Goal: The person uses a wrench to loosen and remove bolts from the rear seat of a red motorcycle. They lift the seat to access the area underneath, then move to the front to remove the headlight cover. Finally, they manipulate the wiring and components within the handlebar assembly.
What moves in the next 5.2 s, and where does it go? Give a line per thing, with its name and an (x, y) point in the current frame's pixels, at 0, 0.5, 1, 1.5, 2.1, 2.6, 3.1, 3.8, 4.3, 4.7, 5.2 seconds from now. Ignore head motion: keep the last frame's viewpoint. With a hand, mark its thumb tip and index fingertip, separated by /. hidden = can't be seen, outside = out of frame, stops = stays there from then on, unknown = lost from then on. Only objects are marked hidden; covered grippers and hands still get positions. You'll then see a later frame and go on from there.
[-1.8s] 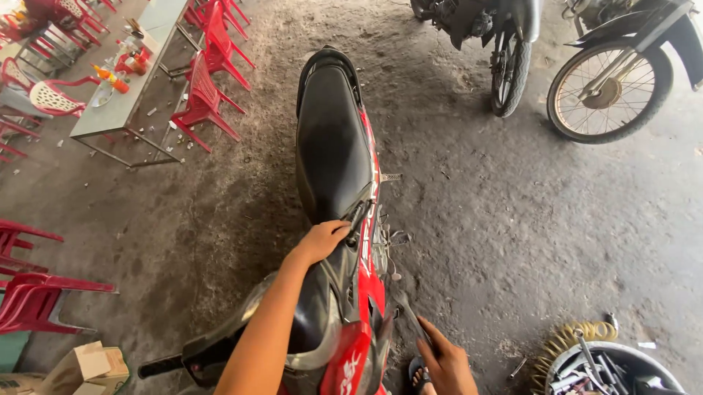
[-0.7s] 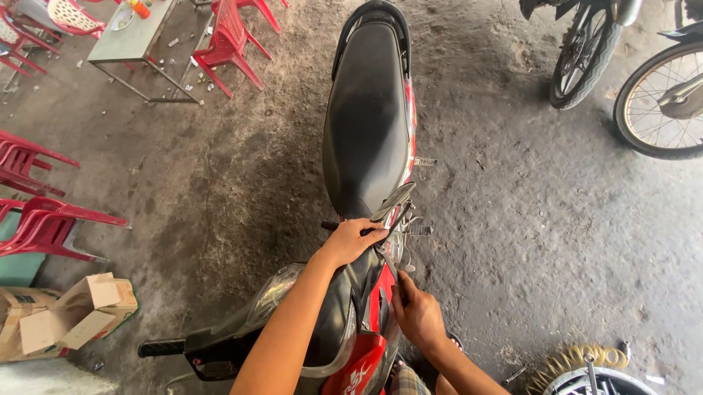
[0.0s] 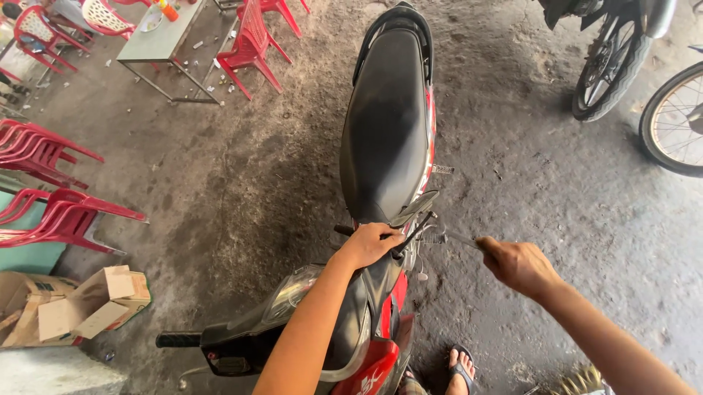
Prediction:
metal open-end wrench: (467, 241) (454, 199) (387, 179) (349, 203) (349, 214) (375, 224) (383, 220) (404, 234) (432, 298) (456, 294) (465, 209)
black rear-view mirror: (415, 207) (412, 209) (382, 209) (359, 227) (347, 222) (356, 233) (359, 234) (372, 261) (391, 276) (428, 277) (414, 216)
left hand: (404, 235)/(399, 235) (383, 231)/(390, 226) (353, 212)/(354, 197) (311, 192)/(300, 180) (326, 191)/(341, 208) (342, 209)/(346, 221) (340, 213)/(344, 229) (353, 252)/(344, 263) (377, 275)/(373, 275) (416, 290)/(415, 295) (373, 243)/(380, 213)
right hand: (481, 259)/(479, 248) (434, 202)/(438, 212) (382, 198)/(388, 202) (352, 221)/(357, 222) (350, 225)/(351, 207) (375, 243)/(381, 248) (379, 240)/(383, 245) (405, 250)/(402, 257) (423, 300)/(402, 305) (432, 304)/(432, 299) (446, 211)/(447, 213)

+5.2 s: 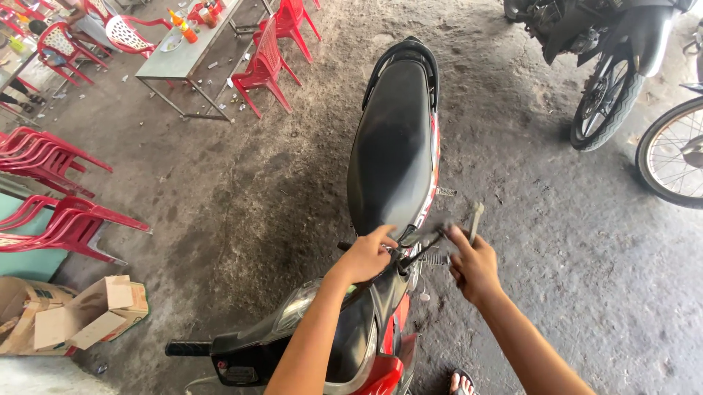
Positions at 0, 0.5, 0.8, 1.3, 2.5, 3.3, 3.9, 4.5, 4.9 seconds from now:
metal open-end wrench: (473, 228) (366, 232) (376, 274) (379, 311) (406, 192) (425, 290) (443, 299) (463, 217) (369, 223)
black rear-view mirror: (423, 234) (372, 261) (386, 292) (401, 288) (390, 223) (376, 268) (423, 284) (426, 230) (376, 247)
left hand: (383, 257)/(391, 229) (348, 211)/(356, 212) (389, 262)/(400, 247) (384, 274)/(410, 262) (378, 242)/(384, 206) (365, 265)/(369, 255) (415, 321)/(418, 299) (401, 277)/(401, 246) (395, 279)/(388, 240)
right hand: (456, 230)/(455, 232) (370, 251)/(370, 247) (381, 290)/(386, 288) (379, 325)/(384, 296) (395, 204)/(398, 202) (415, 293)/(413, 312) (430, 309)/(429, 293) (440, 218)/(448, 215) (372, 238)/(370, 231)

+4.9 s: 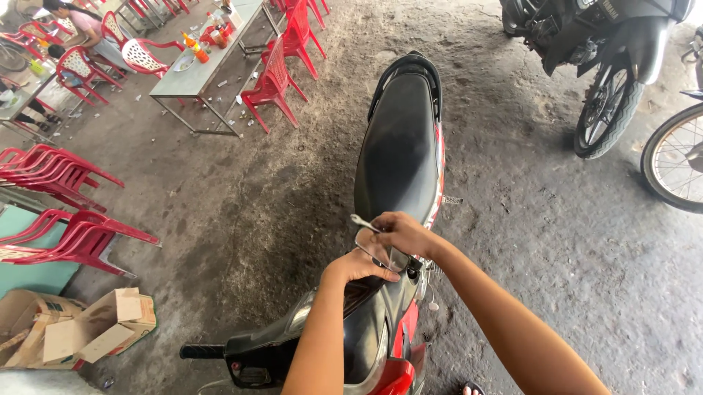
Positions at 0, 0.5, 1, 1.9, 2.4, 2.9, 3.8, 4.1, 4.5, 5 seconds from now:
metal open-end wrench: (371, 227) (369, 277) (396, 321) (445, 220) (350, 229) (361, 303) (458, 236) (396, 212) (355, 273) (353, 302)
black rear-view mirror: (379, 250) (380, 288) (394, 295) (415, 235) (367, 254) (375, 302) (427, 240) (388, 232) (364, 288) (393, 288)
left hand: (399, 282)/(390, 244) (394, 259)/(398, 249) (390, 272)/(410, 264) (391, 245)/(390, 249) (368, 259)/(367, 250) (381, 274)/(402, 266) (396, 262)/(399, 256) (384, 265)/(395, 252) (386, 265)/(393, 249) (390, 272)/(406, 276)
right hand: (374, 241)/(373, 235) (380, 282)/(367, 278) (386, 328)/(389, 294) (424, 225)/(433, 224) (365, 244)/(357, 237) (374, 312)/(378, 304) (434, 230)/(439, 236) (389, 227)/(393, 222) (369, 280)/(360, 273) (354, 315)/(362, 297)

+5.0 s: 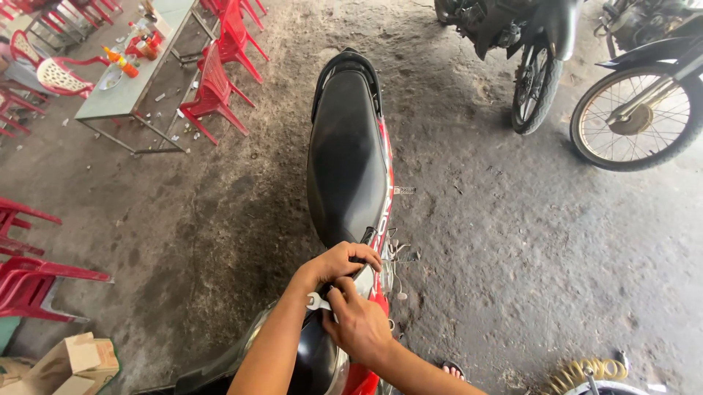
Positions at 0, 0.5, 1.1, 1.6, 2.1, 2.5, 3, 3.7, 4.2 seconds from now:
metal open-end wrench: (323, 304) (432, 276) (387, 223) (377, 245) (372, 260) (382, 257) (379, 320) (438, 288) (511, 317)
black rear-view mirror: (361, 283) (400, 259) (368, 219) (362, 218) (336, 251) (338, 272) (353, 282) (406, 263) (482, 282)
left hand: (358, 268)/(374, 270) (356, 269)/(366, 251) (357, 261)/(360, 226) (369, 241)/(350, 204) (306, 198)/(341, 209) (345, 233)/(358, 227) (359, 264)/(382, 241) (370, 274)/(373, 261) (368, 271)/(377, 250)
right hand: (325, 317)/(331, 297) (408, 274)/(421, 258) (364, 223)/(375, 215) (360, 267)/(377, 242) (367, 274)/(362, 259) (371, 273)/(369, 250) (387, 282)/(361, 288) (434, 258)/(433, 267) (506, 295)/(503, 294)

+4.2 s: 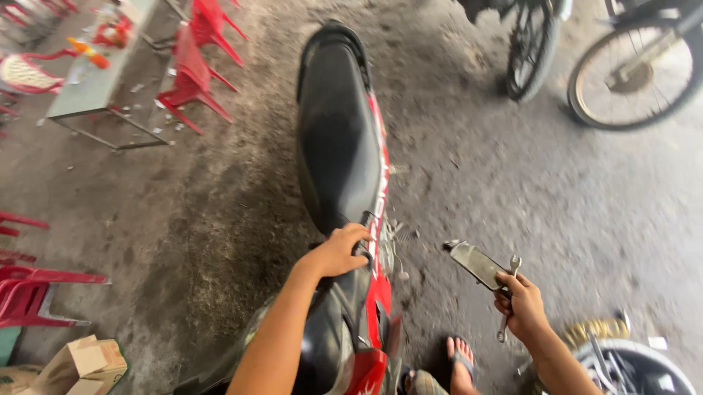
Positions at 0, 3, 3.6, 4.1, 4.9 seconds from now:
metal open-end wrench: (509, 298) hidden (415, 243) (411, 248) (403, 253)
black rear-view mirror: (479, 266) (530, 300) stops
left hand: (361, 262)/(370, 240) (422, 208)/(411, 199) (413, 195)/(408, 195) (415, 189)/(412, 193) (415, 189)/(414, 194)
right hand: (504, 277)/(501, 276) (478, 379)/(467, 367) (425, 257)/(415, 249) (419, 256)/(409, 250) (412, 263)/(404, 259)

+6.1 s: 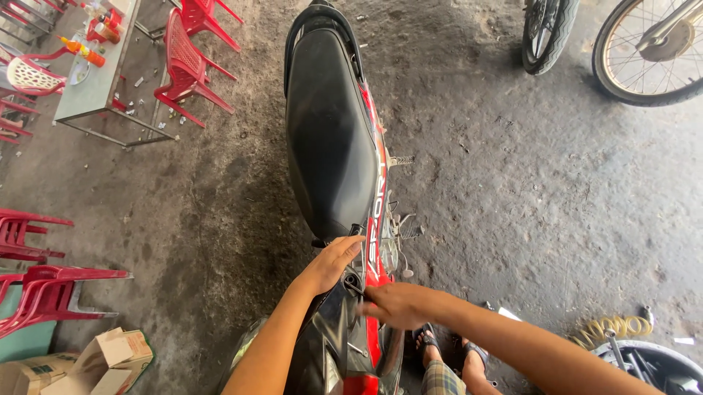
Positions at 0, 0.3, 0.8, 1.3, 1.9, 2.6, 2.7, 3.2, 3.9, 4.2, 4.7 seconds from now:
right hand: (363, 313)/(382, 309) (371, 301)/(378, 312) (367, 302)/(370, 299) (369, 301)/(371, 295) (370, 301)/(375, 290) (372, 302)/(375, 294) (369, 300)/(374, 294) stops

